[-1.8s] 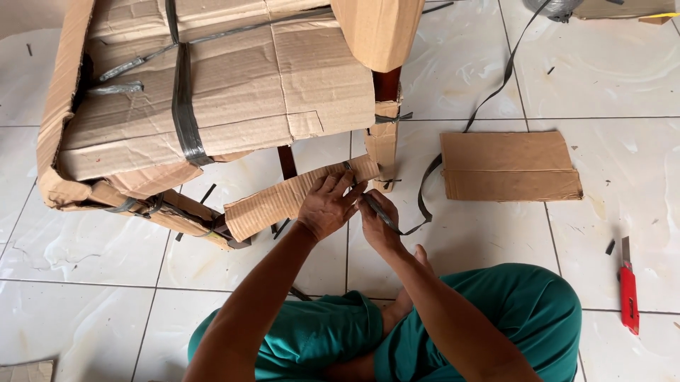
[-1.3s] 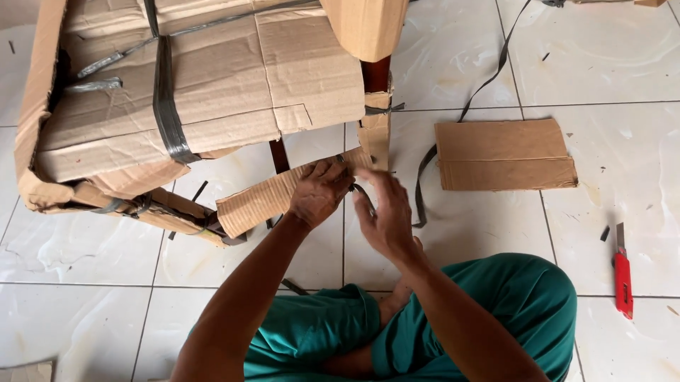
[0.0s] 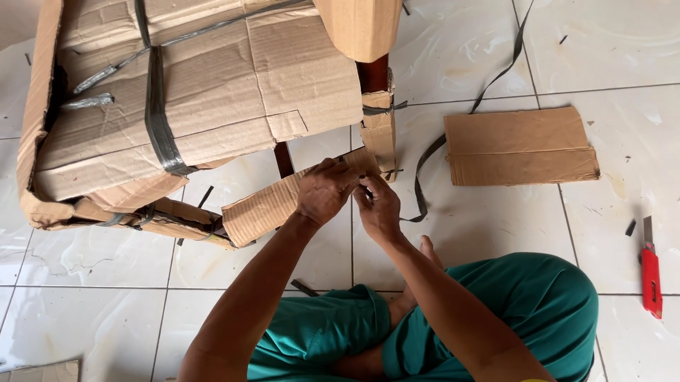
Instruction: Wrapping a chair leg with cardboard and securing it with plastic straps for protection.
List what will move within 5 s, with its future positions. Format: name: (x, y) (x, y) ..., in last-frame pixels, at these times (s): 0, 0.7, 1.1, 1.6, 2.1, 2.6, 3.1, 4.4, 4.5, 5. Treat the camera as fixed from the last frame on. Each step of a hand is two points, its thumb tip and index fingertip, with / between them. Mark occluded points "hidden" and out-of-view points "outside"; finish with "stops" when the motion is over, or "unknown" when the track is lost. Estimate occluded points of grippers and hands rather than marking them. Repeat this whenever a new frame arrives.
corrugated cardboard strip: (289, 197) (289, 201) (288, 201) (286, 202) (277, 199) (295, 184) (298, 176) (289, 185) stops
left hand: (361, 176)/(358, 179) (343, 184)/(352, 164) (339, 181)/(347, 162) (349, 187)/(351, 180) (331, 169)/(334, 170) (356, 154)/(353, 163) (351, 166)/(348, 168) (337, 191)/(339, 186) (340, 186)/(344, 182) (340, 181)/(342, 181)
right hand: (354, 187)/(356, 185) (357, 185)/(359, 184) (350, 192)/(351, 189) (359, 188)/(358, 186) (370, 196)/(368, 204) (377, 170)/(378, 194) (346, 185)/(350, 191) (352, 177)/(348, 176) (352, 181)/(348, 178) (358, 196)/(346, 178)

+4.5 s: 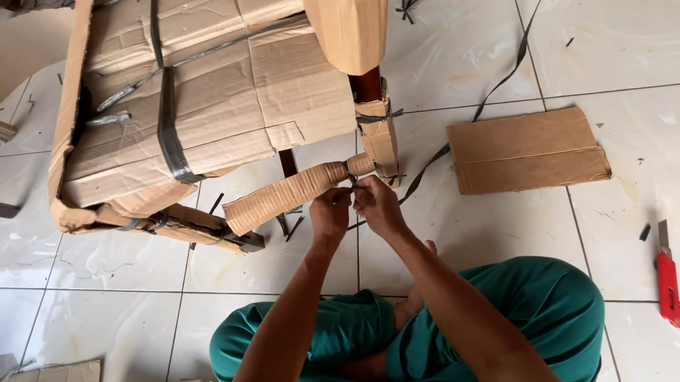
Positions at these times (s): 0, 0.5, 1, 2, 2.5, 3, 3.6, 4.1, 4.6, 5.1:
red utility knife: (667, 279) (667, 279) (667, 279) (667, 279) (667, 279) (667, 279) (663, 272) (423, 210) (357, 209) (377, 210)
left hand: (346, 196)/(351, 193) (347, 191)/(349, 192) (349, 190)/(343, 182) (327, 170)/(317, 175) (323, 175)/(319, 177) (346, 193)/(353, 197) (349, 184)/(360, 193) (347, 201)/(357, 206) (347, 203)/(355, 207) (354, 220)/(363, 226)
right hand: (358, 192)/(354, 188) (364, 206)/(352, 189) (362, 193)/(354, 191) (361, 188)/(358, 196) (358, 205)/(357, 207) (608, 208)/(626, 198) (652, 267)/(667, 258) (432, 211)/(423, 199) (364, 212)/(357, 204) (388, 216)/(381, 207)

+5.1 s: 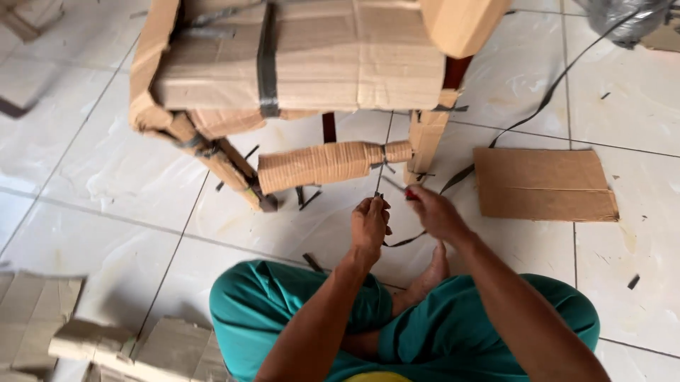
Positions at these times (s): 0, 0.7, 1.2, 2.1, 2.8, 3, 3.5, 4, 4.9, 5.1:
corrugated cardboard strip: (330, 162) (328, 164) (329, 164) (328, 165) (310, 167) stops
long black plastic strap: (455, 180) (442, 177) (442, 177) (440, 178) (419, 183) (423, 175) (439, 166) (439, 166) (432, 181) (430, 183)
red utility knife: (410, 194) (399, 213) (389, 198) (372, 216) stops
left hand: (380, 201)/(387, 209) (285, 174)/(284, 171) (293, 177)/(290, 173) (294, 184)/(288, 156) (280, 201)/(309, 202) (295, 211)/(308, 205) (301, 203)/(287, 201) (298, 177)/(306, 178) (289, 195)/(305, 207) (287, 201)/(303, 211)
right hand: (413, 205)/(407, 195) (399, 217)/(401, 212) (388, 210)/(389, 203) (349, 237)/(353, 234) (320, 230)/(319, 228) (317, 179)/(321, 184) (300, 131)/(310, 135) (296, 144)/(302, 150) (283, 192)/(287, 196) (284, 200)/(287, 200)

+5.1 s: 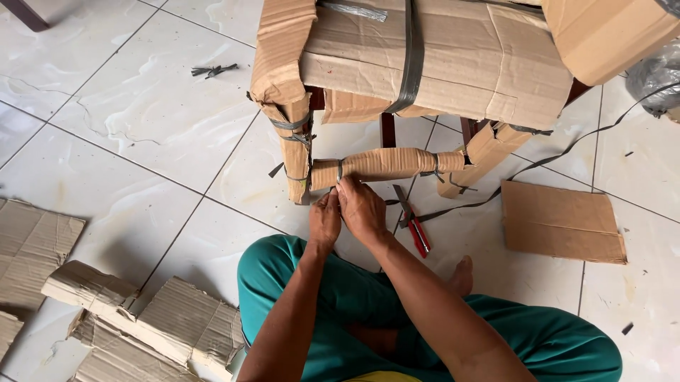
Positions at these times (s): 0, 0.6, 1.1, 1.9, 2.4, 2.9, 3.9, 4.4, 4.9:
long black plastic strap: (480, 204) (483, 204) (484, 201) (484, 199) (485, 199) (486, 192) (478, 184) (475, 183) (472, 177)
left hand: (334, 190)/(345, 203) (342, 188)/(353, 193) (344, 192)/(351, 198) (350, 212)/(343, 199) (339, 195)/(342, 197) (346, 192)/(350, 205) (343, 202)/(345, 201) (346, 196)/(348, 206) (341, 185)/(345, 194)
right hand: (340, 189)/(342, 190) (341, 220)/(343, 224) (350, 225)/(347, 224) (336, 191)/(340, 194) (346, 205)/(347, 209) (350, 217)/(349, 225) (345, 198)/(346, 191) (358, 194)/(355, 197) (359, 178)/(351, 182)

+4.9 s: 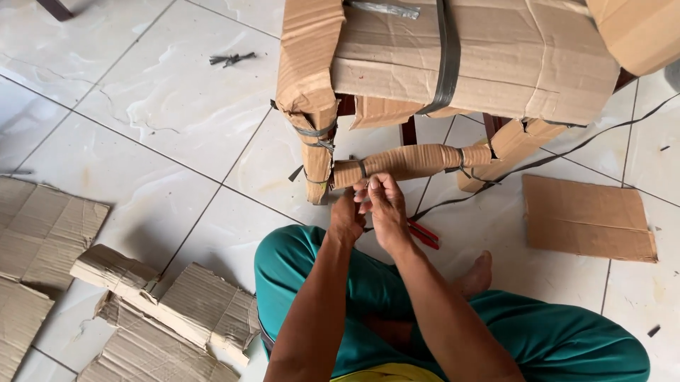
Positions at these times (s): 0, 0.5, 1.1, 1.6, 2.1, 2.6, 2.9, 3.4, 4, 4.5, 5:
long black plastic strap: (493, 183) (497, 181) (495, 184) (500, 182) (506, 187) (504, 193) (502, 193) (498, 199) (501, 198) (504, 197) (491, 197)
left hand: (354, 186)/(358, 195) (346, 183)/(349, 188) (347, 180)/(350, 190) (356, 191)/(356, 191) (346, 187)/(350, 194) (357, 206)/(353, 212) (347, 215)/(346, 212) (360, 204)/(356, 204) (351, 205)/(349, 202) (357, 207)/(351, 197) (342, 203)/(341, 215)
right hand: (374, 182)/(366, 186) (358, 189)/(356, 198) (370, 189)/(368, 189) (365, 204)/(361, 201) (372, 208)/(365, 216) (367, 210)/(353, 198) (363, 211)/(351, 204) (359, 213)/(356, 207) (358, 202)/(355, 203) (363, 200)/(363, 194) (366, 182)/(368, 185)

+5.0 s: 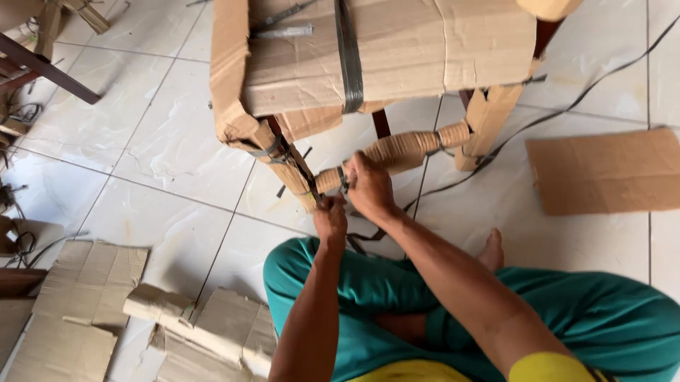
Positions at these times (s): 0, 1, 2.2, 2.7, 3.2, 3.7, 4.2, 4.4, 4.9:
long black plastic strap: (486, 162) (501, 160) (506, 149) (506, 149) (497, 160) (498, 165) (488, 178) stops
red utility knife: (405, 223) (395, 223) (410, 210) (410, 210) (408, 222) (405, 231) (427, 230) (436, 220) (373, 206)
left hand: (340, 197)/(343, 208) (347, 167)/(355, 181) (385, 161)/(379, 156) (384, 165)/(379, 146) (389, 251)/(377, 247) (382, 217)/(376, 214) (344, 197)/(349, 198) (347, 200)/(353, 202) (354, 206)/(360, 206)
right hand: (351, 173)/(352, 175) (417, 235)/(414, 220) (419, 128)/(413, 134) (423, 135)/(414, 145) (426, 223)/(413, 201) (419, 232)/(421, 219) (436, 248)/(438, 228) (434, 238)/(440, 225) (390, 210)/(381, 195)

